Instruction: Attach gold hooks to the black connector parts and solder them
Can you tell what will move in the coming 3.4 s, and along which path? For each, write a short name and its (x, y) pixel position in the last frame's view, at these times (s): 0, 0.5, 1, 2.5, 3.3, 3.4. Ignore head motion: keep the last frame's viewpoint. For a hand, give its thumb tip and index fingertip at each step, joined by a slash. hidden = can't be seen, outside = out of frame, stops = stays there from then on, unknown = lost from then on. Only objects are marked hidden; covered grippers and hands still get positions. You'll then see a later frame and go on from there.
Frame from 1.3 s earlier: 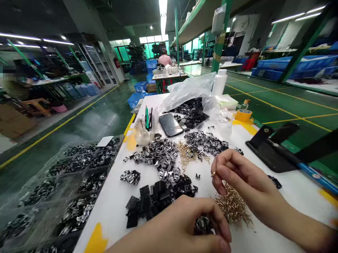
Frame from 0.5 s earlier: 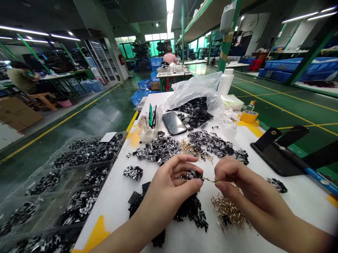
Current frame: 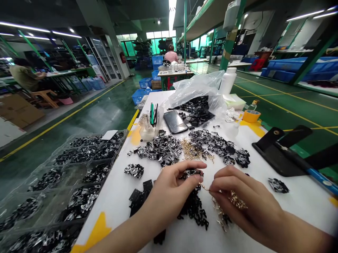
black and silver connector assembly: (193, 174) (203, 175) (208, 174) (209, 186) (210, 177) (211, 176)
gold hook: (205, 188) (207, 179) (211, 174) hidden hidden hidden
left hand: (202, 176)/(208, 167) (207, 177)/(204, 159) (208, 176)/(207, 170) (210, 186)/(211, 175) (199, 182)/(208, 178) (198, 182)/(209, 180)
right hand: (220, 193)/(213, 196) (219, 184)/(214, 188) (221, 182)/(215, 185) (213, 181)/(216, 183) (218, 181)/(214, 177) (218, 180)/(216, 175)

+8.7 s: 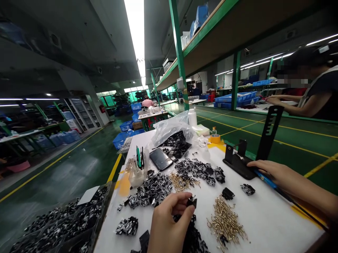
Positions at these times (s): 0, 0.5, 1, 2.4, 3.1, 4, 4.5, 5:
black and silver connector assembly: (192, 202) (194, 202) (184, 194) (190, 198) (191, 202) (189, 202) (195, 200) (196, 201)
blue-handled soldering iron: (266, 179) (268, 177) (255, 174) stops
left hand: (193, 204)/(194, 197) (194, 205)/(195, 198) (187, 197)/(186, 190) (190, 196)/(186, 196) (192, 199)/(192, 195) (197, 204)/(196, 191) (200, 205)/(198, 193) (204, 211)/(197, 197)
right hand: (265, 170)/(248, 168) (265, 169)/(246, 164) (203, 186)/(199, 188) (220, 217)/(222, 223) (205, 200)/(212, 207) (206, 196)/(204, 197) (204, 195)/(205, 202) (203, 199)/(203, 205)

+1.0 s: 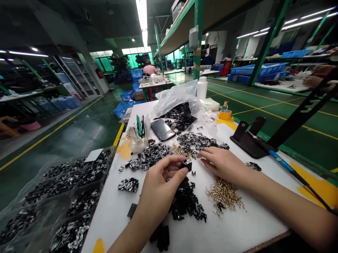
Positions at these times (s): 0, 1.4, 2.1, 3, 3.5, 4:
black and silver connector assembly: (186, 166) (192, 170) (192, 173) (190, 174) (198, 172) (198, 173)
left hand: (188, 168)/(187, 161) (193, 168)/(188, 168) (194, 171)/(195, 167) (199, 176)/(199, 164) (203, 178)/(200, 166) (207, 184)/(199, 170)
right hand: (205, 159)/(200, 160) (219, 188)/(221, 193) (210, 174)/(216, 180) (212, 171)/(209, 171) (211, 169)/(209, 175) (208, 172)/(206, 178)

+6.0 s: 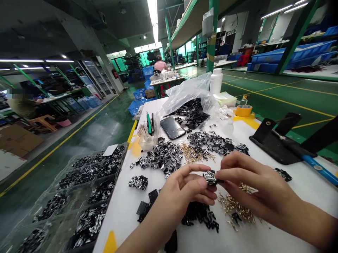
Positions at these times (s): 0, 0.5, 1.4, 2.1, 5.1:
black and silver connector assembly: (211, 179) (209, 177) (210, 179) (209, 182) (200, 182)
left hand: (208, 179)/(211, 171) (214, 187)/(212, 170) (209, 189)/(212, 168) (213, 191)/(211, 172) (199, 189)/(193, 182)

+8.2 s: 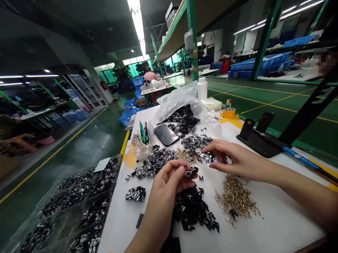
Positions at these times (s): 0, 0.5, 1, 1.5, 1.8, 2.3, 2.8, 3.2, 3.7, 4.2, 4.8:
black and silver connector assembly: (191, 173) (184, 166) (193, 172) (190, 171) (187, 166) (194, 174) (198, 183) (202, 182) (205, 184) (208, 193) (199, 182)
black and silver connector assembly: (209, 157) (212, 167) (208, 171) stops
small black clip: (201, 178) (201, 178) (201, 178) (201, 178) (202, 191) (205, 177) (202, 181) (204, 179) hidden hidden hidden
left hand: (186, 165)/(188, 167) (182, 163)/(181, 155) (196, 174)/(194, 162) (194, 173)/(188, 168) (189, 169)/(186, 160) (197, 174)/(197, 170) (201, 185)/(204, 184) (206, 186)/(205, 182) (205, 182)/(205, 180) (208, 184)/(206, 181) (204, 187)/(206, 173)
right hand: (211, 165)/(203, 156) (214, 173)/(206, 166) (212, 175)/(205, 170) (212, 167)/(208, 168) (210, 192)/(204, 194) (214, 178)/(213, 181) (209, 180)/(210, 185) (208, 177)/(212, 180) (214, 178)/(209, 183) (213, 182)/(209, 188) (204, 178)/(211, 182)

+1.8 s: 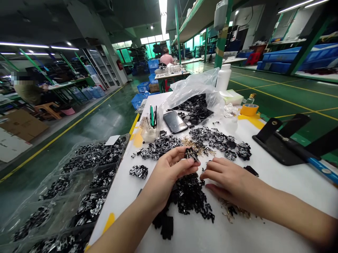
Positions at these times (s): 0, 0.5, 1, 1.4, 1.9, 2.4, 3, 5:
black and silver connector assembly: (191, 155) (197, 164) (201, 174) (205, 173) (208, 176) (210, 185) (202, 173) (204, 181)
small black clip: (202, 182) (209, 170) (206, 173) (208, 171) hidden hidden hidden hidden
left hand: (194, 158)/(191, 149) (201, 165)/(201, 161) (203, 176)/(206, 176) (208, 178)/(207, 175) (209, 175)/(209, 173) (211, 176)/(209, 173) (206, 179)/(211, 166) (205, 189)/(189, 186)
right hand: (210, 184)/(203, 185) (218, 173)/(217, 175) (213, 173)/(213, 178) (212, 170)/(216, 174) (220, 172)/(214, 176) (218, 176)/(213, 181) (207, 171)/(214, 176) unknown

